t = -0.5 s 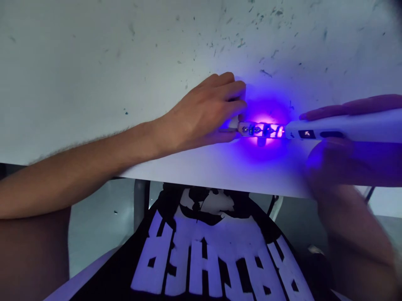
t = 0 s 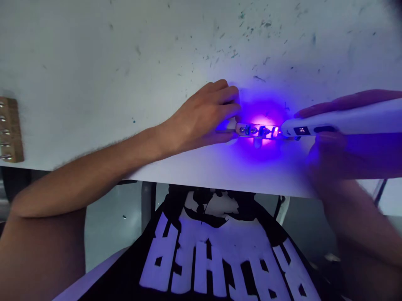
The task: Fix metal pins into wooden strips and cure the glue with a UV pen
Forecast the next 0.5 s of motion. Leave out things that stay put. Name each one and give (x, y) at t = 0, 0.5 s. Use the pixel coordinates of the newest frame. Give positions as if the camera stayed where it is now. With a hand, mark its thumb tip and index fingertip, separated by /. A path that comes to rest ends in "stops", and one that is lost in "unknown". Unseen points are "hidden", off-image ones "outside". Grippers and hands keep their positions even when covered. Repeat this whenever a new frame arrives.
left hand: (237, 132)/(235, 122) (231, 123)/(242, 109)

